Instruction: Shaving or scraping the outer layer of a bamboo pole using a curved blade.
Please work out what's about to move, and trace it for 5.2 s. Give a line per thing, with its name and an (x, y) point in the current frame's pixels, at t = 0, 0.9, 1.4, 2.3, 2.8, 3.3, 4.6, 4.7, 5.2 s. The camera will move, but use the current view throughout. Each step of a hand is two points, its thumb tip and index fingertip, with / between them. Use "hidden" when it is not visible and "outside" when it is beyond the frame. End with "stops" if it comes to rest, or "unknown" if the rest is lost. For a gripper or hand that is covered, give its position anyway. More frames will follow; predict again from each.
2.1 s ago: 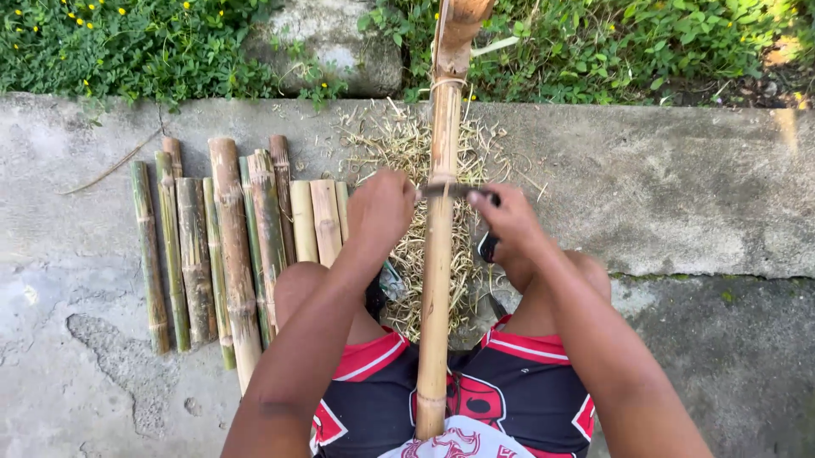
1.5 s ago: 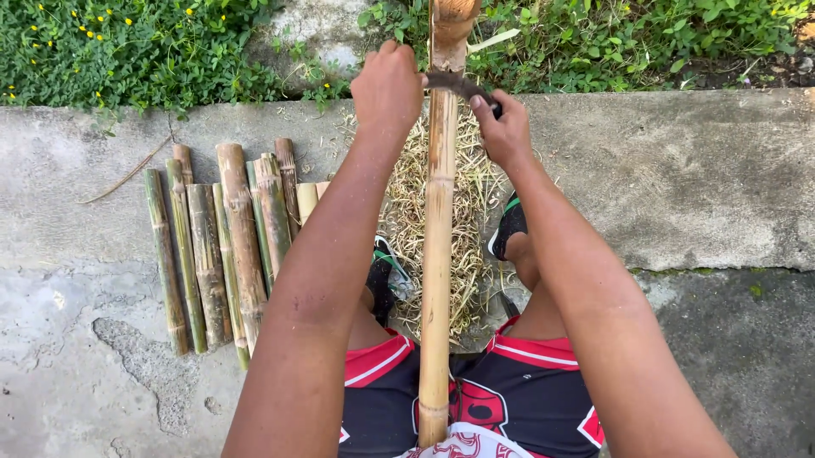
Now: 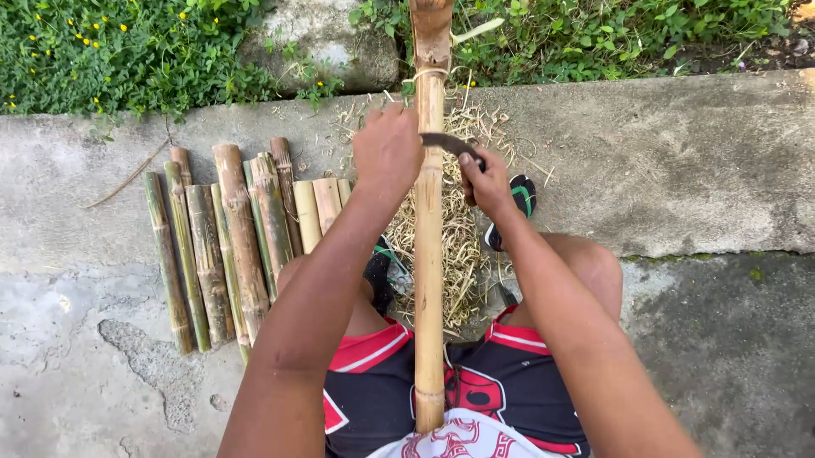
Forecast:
curved sickle blade with black handle: (455, 145) (439, 153) (436, 194) (428, 167) (474, 220) (505, 200) (432, 80) (434, 99) (435, 113)
left hand: (412, 136)/(408, 129) (395, 154)/(387, 157) (391, 193)/(389, 197) (393, 172)/(390, 178) (401, 307)/(385, 289) (380, 194)/(364, 181) (392, 83)/(384, 88) (390, 101)/(383, 108) (385, 115)/(380, 122)
right hand: (464, 155)/(465, 169) (450, 162)/(473, 169) (448, 204)/(470, 213) (438, 179)/(465, 184) (506, 251)/(505, 262) (519, 229)/(510, 250) (451, 92)/(472, 113) (451, 112)/(472, 131) (454, 121)/(469, 135)

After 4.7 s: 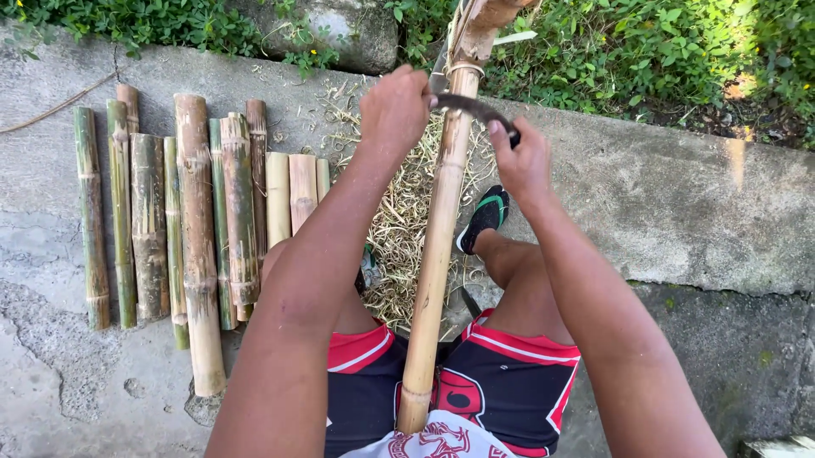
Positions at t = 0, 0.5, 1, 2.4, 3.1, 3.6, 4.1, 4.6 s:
curved sickle blade with black handle: (476, 108) (475, 122) (483, 83) (473, 114) (467, 219) (558, 210) (483, 177) (490, 83)
long pale bamboo pole: (438, 249) (438, 249) (438, 249) (438, 249) (438, 249) (441, 251) (446, 265) (446, 265)
left hand: (431, 98)/(420, 104) (427, 112)/(418, 118) (440, 75)/(425, 74) (428, 110)/(412, 113) (415, 230)/(398, 215) (466, 258)/(444, 252) (456, 228)/(434, 194) (445, 66)/(432, 68)
right hand: (492, 125)/(504, 147) (490, 134)/(497, 150) (497, 99)/(507, 120) (488, 126)/(506, 143) (488, 238)/(489, 249) (565, 230)/(544, 245) (508, 203)/(505, 222) (503, 100)/(512, 122)

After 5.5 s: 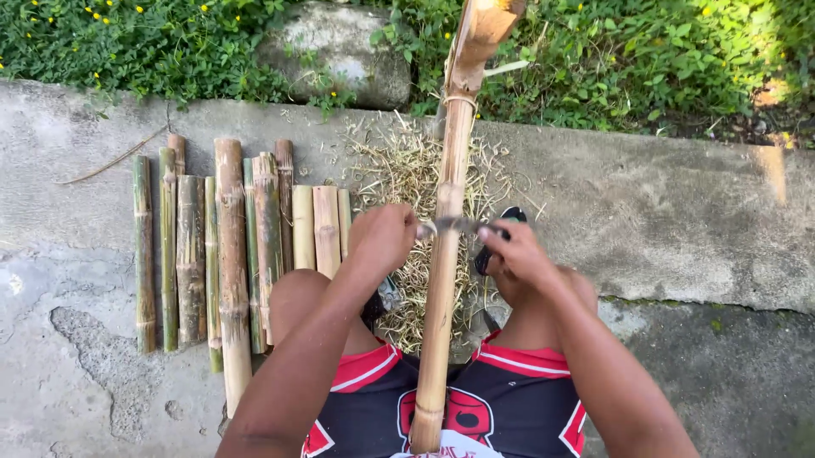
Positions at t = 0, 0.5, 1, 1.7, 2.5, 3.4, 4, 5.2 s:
curved sickle blade with black handle: (463, 225) (467, 118) (464, 169) (459, 271) (465, 174) (449, 181) (457, 174) (465, 138)
left hand: (415, 227)/(410, 230) (425, 106)/(417, 102) (417, 164)/(409, 166) (410, 289)/(406, 287) (419, 179)/(414, 179) (435, 248)/(431, 248) (431, 235)/(423, 224) (429, 131)/(418, 140)
right hand: (482, 233)/(482, 241) (478, 129)/(481, 144) (475, 180)/(483, 194) (473, 277)/(481, 280) (480, 185)/(498, 198) (499, 201)/(492, 194) (504, 192)/(502, 178) (480, 148)/(496, 163)

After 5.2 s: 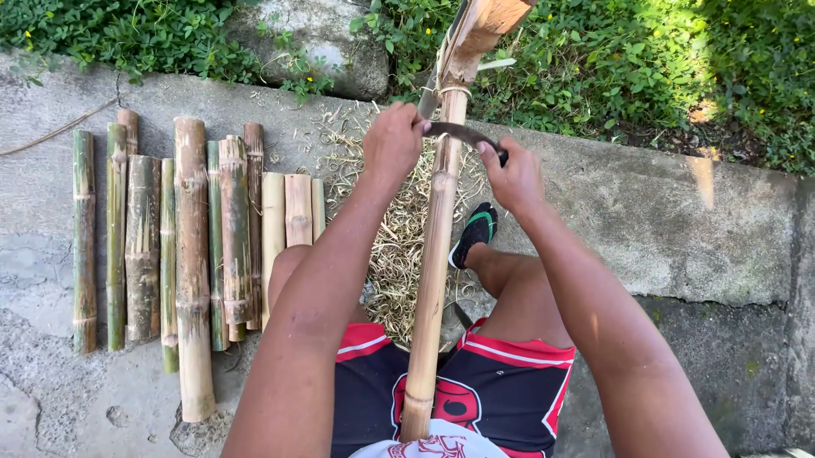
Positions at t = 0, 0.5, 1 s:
curved sickle blade with black handle: (465, 134) (462, 165) (477, 120)
left hand: (428, 124)/(416, 132) (418, 156)/(411, 161) (435, 111)/(425, 115)
right hand: (481, 146)/(493, 162) (479, 172)/(493, 192) (494, 130)/(499, 152)

